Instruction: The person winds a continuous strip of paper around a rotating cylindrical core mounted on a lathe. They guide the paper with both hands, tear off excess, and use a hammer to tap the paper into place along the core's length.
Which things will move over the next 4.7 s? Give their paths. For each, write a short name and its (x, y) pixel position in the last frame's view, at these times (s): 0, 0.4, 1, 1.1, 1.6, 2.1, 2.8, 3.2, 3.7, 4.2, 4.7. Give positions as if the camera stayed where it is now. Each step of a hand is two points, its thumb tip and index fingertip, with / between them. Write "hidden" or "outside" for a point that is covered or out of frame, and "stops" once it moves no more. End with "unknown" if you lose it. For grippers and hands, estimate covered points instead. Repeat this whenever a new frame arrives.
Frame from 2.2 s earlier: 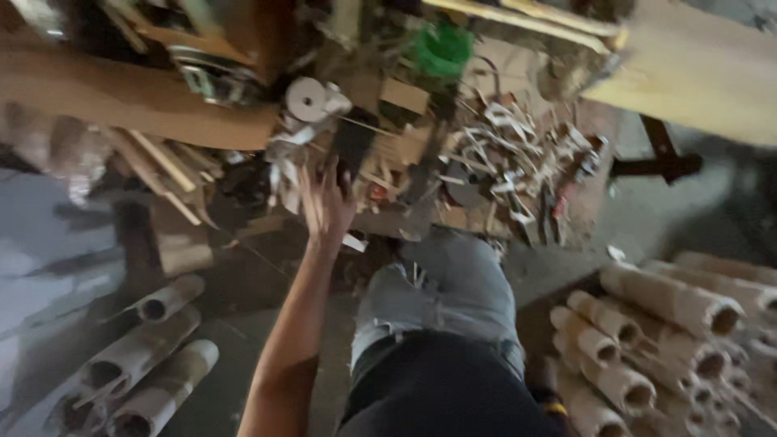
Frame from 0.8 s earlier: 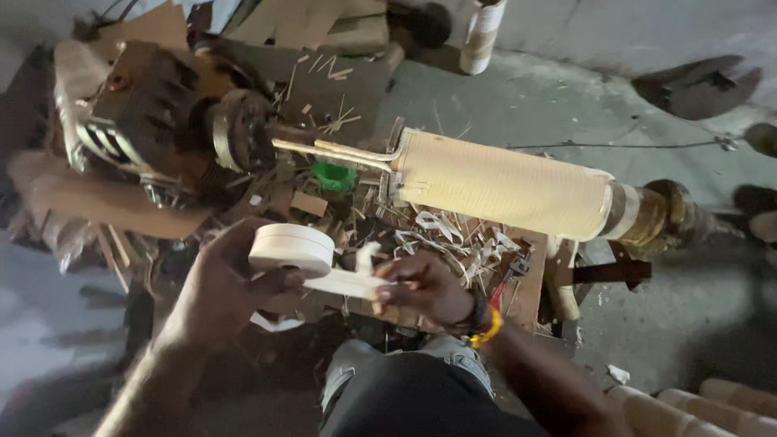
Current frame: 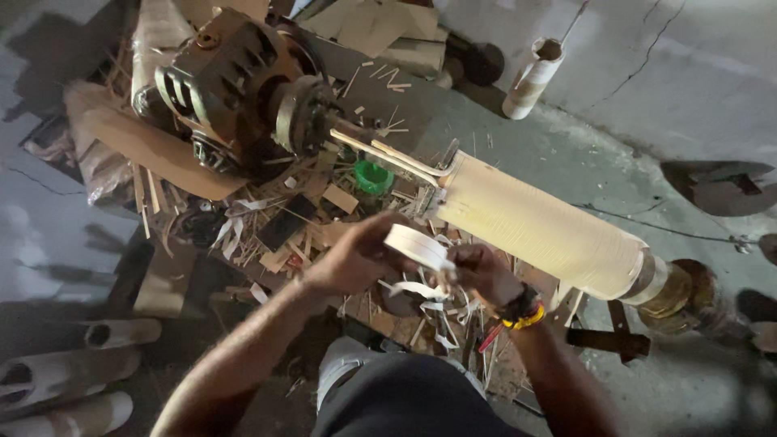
roll of white paper tape: (415, 248) (357, 144) (384, 193) (412, 212) (434, 247) (440, 235) (443, 232) (443, 253) (448, 236) (442, 254) (414, 281)
left hand: (402, 265)/(421, 229) (362, 158)/(354, 135) (398, 197)/(376, 186) (425, 213)/(402, 198) (453, 243)/(436, 238) (455, 239)/(437, 231) (450, 233)/(438, 223) (450, 257)/(437, 239) (458, 237)/(442, 223) (441, 259)/(439, 244) (423, 282)/(415, 271)
right hand: (449, 278)/(438, 271) (432, 154)/(443, 157) (422, 153)/(433, 146) (438, 160)/(450, 151) (456, 185)/(467, 184) (480, 203)/(499, 221) (491, 196)/(503, 209) (477, 147)/(490, 159) (500, 166)/(503, 174) (482, 156)/(496, 164) (447, 199)/(454, 204)

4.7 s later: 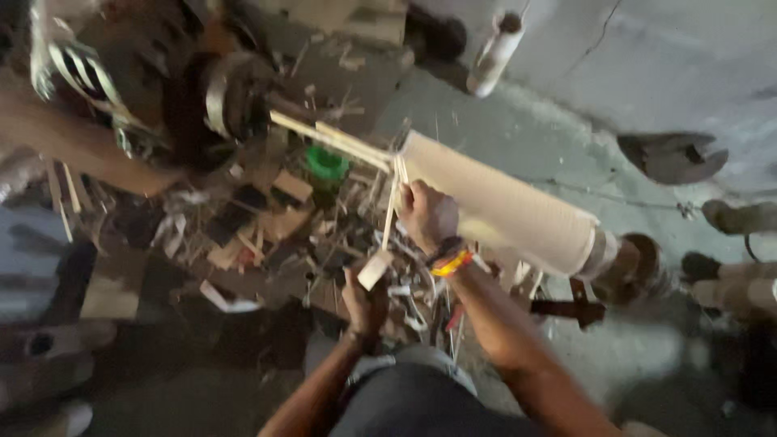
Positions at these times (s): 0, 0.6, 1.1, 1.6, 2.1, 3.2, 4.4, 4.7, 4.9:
roll of white paper tape: (374, 269) (369, 276) (390, 297) (375, 241) (317, 90) (329, 190) (383, 242) (388, 298) (363, 298)
left hand: (383, 270)/(374, 259) (381, 284)/(366, 271) (399, 300)/(372, 284) (380, 253)/(374, 225) (336, 106)/(307, 72) (333, 191)/(329, 181) (396, 251)/(378, 239) (394, 303)/(375, 280) (376, 307)/(362, 291)
right hand: (403, 183)/(410, 189) (418, 253)/(417, 260) (422, 251)/(420, 249) (414, 223)/(409, 209) (417, 129)/(416, 132) (412, 148)/(410, 149) (402, 147)/(404, 143) (404, 142)/(404, 138) (407, 146)/(410, 145)

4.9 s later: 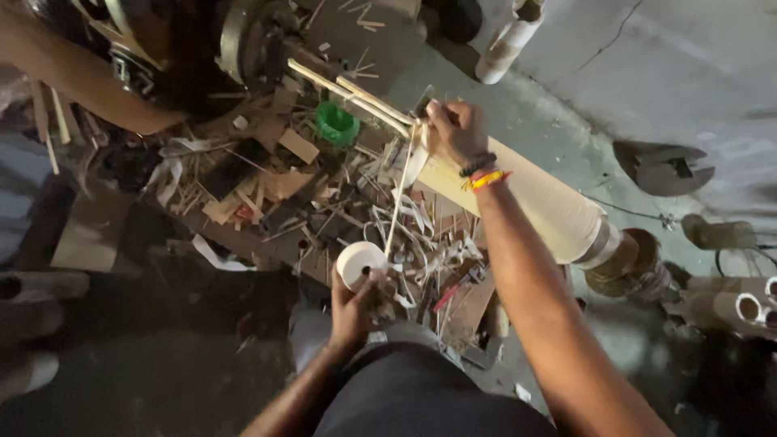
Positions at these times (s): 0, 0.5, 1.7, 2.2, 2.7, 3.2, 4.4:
roll of white paper tape: (362, 266) (358, 267) (272, 209) (326, 58) (309, 147) (383, 197) (313, 270)
left hand: (374, 275)/(361, 259) (371, 275)/(359, 259) (285, 224)/(272, 198) (339, 59)/(322, 32) (315, 147)/(333, 141) (397, 207)/(386, 187) (313, 274)/(330, 264)
right hand: (425, 115)/(427, 115) (420, 134)/(434, 138) (399, 205)/(397, 194) (410, 93)/(407, 90) (423, 113)/(420, 110) (416, 109)/(419, 108) (403, 180)/(413, 184)

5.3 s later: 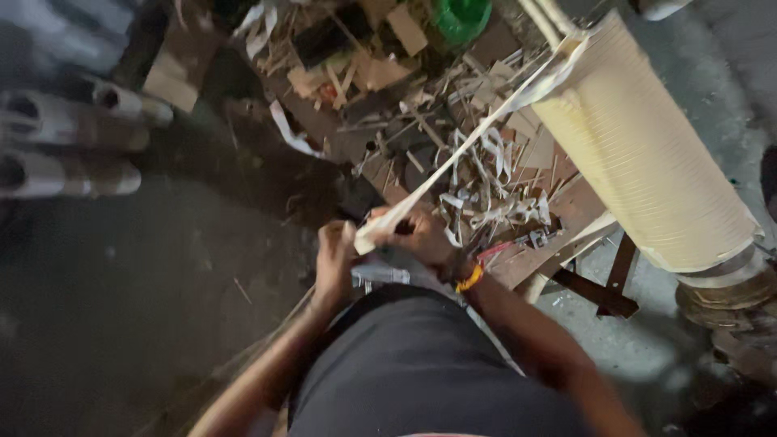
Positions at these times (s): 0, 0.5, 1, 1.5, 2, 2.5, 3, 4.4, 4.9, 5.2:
roll of white paper tape: (368, 237) (365, 236) (369, 222) (374, 248) (362, 244) (361, 243) (379, 239) (367, 260) (356, 246) (347, 242)
left hand: (358, 225)/(372, 231) (362, 235)/(370, 236) (363, 228)/(374, 224) (358, 248)/(370, 216) (354, 236)/(366, 232) (366, 272)/(360, 225) (376, 240)/(386, 242) (360, 266)/(370, 231) (355, 251)/(353, 212) (361, 246)/(349, 207)
right hand: (379, 237)/(373, 217) (364, 242)/(362, 210) (377, 234)/(392, 207) (373, 251)/(379, 229) (377, 248)/(368, 226) (370, 237)/(373, 237) (384, 263)/(388, 206) (377, 260)/(359, 225) (488, 105)/(475, 92) (519, 66)/(514, 69)

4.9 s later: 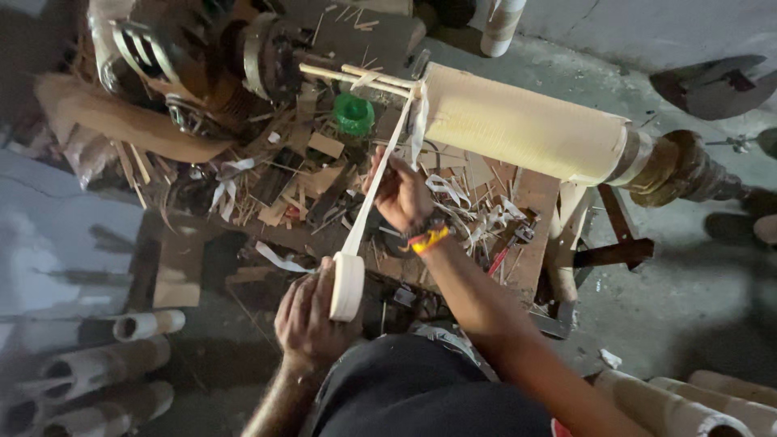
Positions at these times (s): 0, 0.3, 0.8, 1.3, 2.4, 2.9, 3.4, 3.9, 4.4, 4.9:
roll of white paper tape: (346, 286) (336, 283) (369, 285) (385, 279) (409, 282) (415, 278) (416, 293) (404, 296) (411, 271) (404, 291)
left hand: (350, 294)/(329, 260) (349, 283)/(323, 256) (377, 294)/(359, 279) (394, 291)/(377, 290) (419, 289)/(401, 284) (425, 285)/(399, 275) (406, 259)/(404, 254) (426, 144)/(433, 168) (419, 115)/(421, 133) (419, 163)/(423, 177)
right hand: (392, 155)/(378, 152) (396, 124)/(395, 127) (403, 112)/(398, 118) (411, 148)/(409, 154) (419, 257)/(419, 255) (423, 275)/(411, 266) (418, 270)/(410, 277) (417, 272)/(406, 274) (418, 241)/(411, 247) (407, 274)/(405, 281)

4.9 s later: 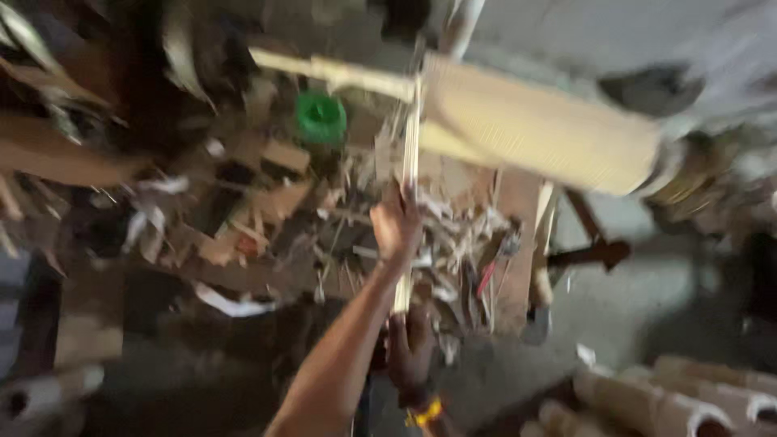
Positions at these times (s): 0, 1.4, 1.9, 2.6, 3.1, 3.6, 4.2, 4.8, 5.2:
roll of white paper tape: (396, 334) (399, 318) (392, 314) (383, 318) (371, 307) (375, 278) (377, 268) (382, 257) (372, 254)
left hand: (407, 177)/(409, 193) (410, 198)/(417, 208) (430, 201)/(434, 204) (417, 196)/(424, 196) (406, 189)/(414, 192) (410, 183)/(416, 191) (412, 185)/(414, 191) (432, 167)/(441, 150) (441, 156)/(447, 145)
right hand: (398, 313)/(395, 321) (399, 300)/(400, 293) (402, 295)/(404, 285) (393, 304)/(391, 303) (380, 296)/(377, 289) (382, 267)/(384, 258) (388, 257)/(387, 249) (383, 251)/(388, 243) (377, 248)/(377, 241)

